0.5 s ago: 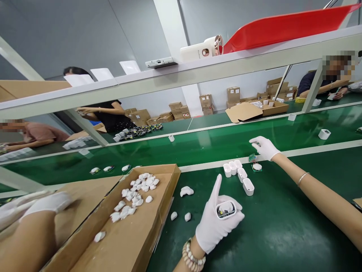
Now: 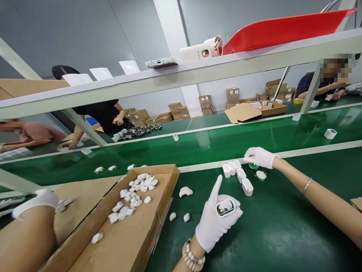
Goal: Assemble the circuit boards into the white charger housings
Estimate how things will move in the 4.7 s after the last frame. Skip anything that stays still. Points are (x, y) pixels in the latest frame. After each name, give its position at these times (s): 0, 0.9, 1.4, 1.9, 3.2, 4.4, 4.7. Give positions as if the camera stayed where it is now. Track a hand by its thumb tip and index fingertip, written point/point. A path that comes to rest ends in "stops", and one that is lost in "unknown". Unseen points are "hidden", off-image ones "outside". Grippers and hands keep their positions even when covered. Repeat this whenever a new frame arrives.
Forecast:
white charger housing with circuit board: (226, 207) (231, 212) (246, 155) (253, 153) (335, 137) stops
white charger housing: (226, 171) (226, 171) (226, 171) (226, 171) (219, 201) (220, 205) (219, 207)
green circuit board with white padding: (253, 166) (253, 165) (253, 165) (253, 165) (230, 195) (230, 202) (229, 205)
left hand: (240, 210)/(217, 177) (246, 222)/(217, 180) (222, 197)/(220, 182) (223, 189)/(221, 175) (210, 194)/(223, 193) (211, 198)/(221, 192) (212, 200)/(222, 194)
right hand: (241, 161)/(246, 163) (229, 207)/(231, 210) (239, 161)/(244, 161) (247, 155)/(251, 155) (236, 205)/(227, 184) (234, 212)/(241, 218) (236, 215)/(237, 223)

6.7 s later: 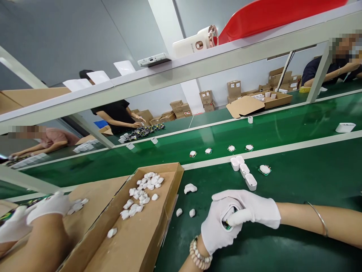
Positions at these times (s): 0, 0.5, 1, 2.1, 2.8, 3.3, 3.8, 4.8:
white charger housing: (228, 217) (226, 218) (234, 216) hidden (293, 129) stops
white charger housing: (235, 164) (235, 164) (235, 164) (235, 164) (235, 164) (235, 164) (224, 180) (226, 200)
green circuit board with white padding: (193, 153) (193, 153) (193, 153) (193, 153) (193, 153) (193, 153) (206, 166) (234, 194)
green circuit board with white padding: (231, 148) (231, 148) (231, 148) hidden (278, 142) (262, 158) stops
left hand: (232, 207)/(239, 215) (240, 222)/(242, 218) (246, 220)/(244, 220) (236, 197)/(230, 179) (233, 195)/(232, 185) (237, 174)/(237, 169) (228, 186)/(226, 185) (219, 196)/(229, 191)
right hand: (229, 230)/(211, 201) (230, 228)/(214, 199) (233, 207)/(229, 212) unknown

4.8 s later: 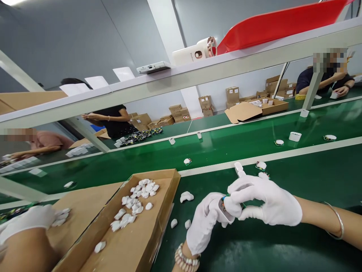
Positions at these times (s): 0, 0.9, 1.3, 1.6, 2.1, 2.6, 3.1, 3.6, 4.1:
white charger housing: (223, 212) (224, 212) (224, 213) (225, 215) (225, 215) (227, 214) (226, 210) (228, 221) (229, 226)
green circuit board with white padding: (232, 206) (234, 206) (235, 208) (234, 210) (234, 211) (234, 210) (234, 209) (231, 221) (231, 227)
left hand: (216, 207)/(227, 201) (217, 205)/(228, 201) (215, 205)/(228, 204) (216, 208)/(229, 205) (218, 210)/(229, 204) (221, 206)/(229, 201) (236, 222)/(232, 202) (241, 224)/(243, 212) (242, 229)/(241, 220)
right hand: (238, 218)/(240, 216) (241, 212)/(240, 216) (246, 217)/(253, 221) (242, 217)/(251, 224) (240, 220)/(245, 225) (241, 218)/(240, 220) (237, 220)/(236, 217) (236, 253)/(226, 229) (236, 252)/(226, 229)

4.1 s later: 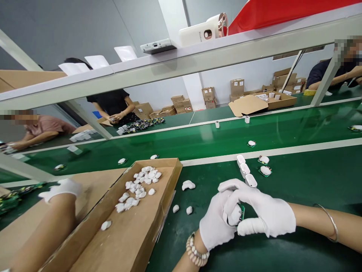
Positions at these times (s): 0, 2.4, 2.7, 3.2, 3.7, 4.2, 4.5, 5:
white charger housing: (232, 214) (244, 221) (249, 205) (282, 141) (295, 138) stops
white charger housing: (245, 170) (245, 170) (245, 170) (245, 170) (247, 170) (233, 179) (226, 183) (224, 183)
green circuit board with white padding: (236, 215) (237, 223) (234, 208) (259, 144) hidden hidden hidden hidden
green circuit board with white padding: (264, 159) (264, 159) (264, 159) (264, 159) (265, 158) (251, 156) (238, 179) (234, 182)
left hand: (243, 218)/(243, 210) (244, 228)/(236, 230) (243, 212)/(246, 204) (235, 201)/(240, 186) (237, 184)/(245, 174) (234, 182)/(232, 187) (227, 187)/(221, 171) (228, 188)/(223, 173)
right hand: (238, 238)/(228, 216) (241, 216)/(245, 218) (238, 216)/(226, 208) (256, 146)/(257, 145) (258, 158)/(262, 158) (249, 165)/(239, 155) (240, 187)/(234, 175) (241, 188)/(238, 192)

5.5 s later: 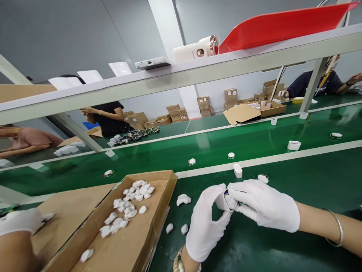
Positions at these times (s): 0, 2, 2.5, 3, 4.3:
white charger housing: (224, 200) (246, 164) (269, 148) stops
white charger housing: (252, 194) (252, 194) (248, 198) (234, 198) (227, 211)
green circuit board with white padding: (230, 200) (244, 163) hidden hidden hidden
green circuit board with white padding: (231, 156) (231, 156) hidden hidden (235, 212)
left hand: (225, 204)/(223, 187) (236, 207)/(227, 183) (244, 206)/(247, 198) (235, 202)/(234, 197) (215, 203)/(223, 193)
right hand: (237, 203)/(234, 208) (241, 172)/(239, 171) (261, 148)/(264, 143) unknown

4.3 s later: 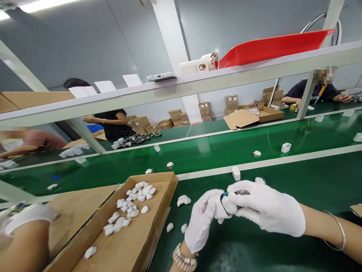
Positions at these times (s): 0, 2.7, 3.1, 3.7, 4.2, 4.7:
white charger housing: (223, 206) (245, 217) (252, 160) (259, 149) stops
white charger housing: (236, 173) (236, 173) (236, 173) (239, 196) (220, 195) (218, 205)
green circuit board with white padding: (228, 203) (234, 223) hidden hidden hidden hidden
green circuit board with white padding: (170, 165) (170, 165) (170, 165) (170, 165) (228, 155) (233, 195)
left hand: (213, 200)/(221, 193) (245, 215)/(243, 218) (233, 208)/(229, 187) (238, 193)/(237, 199) (228, 200)/(219, 188) (208, 198)/(222, 191)
right hand: (237, 207)/(234, 213) (228, 217)/(226, 220) (240, 171)/(237, 170) unknown

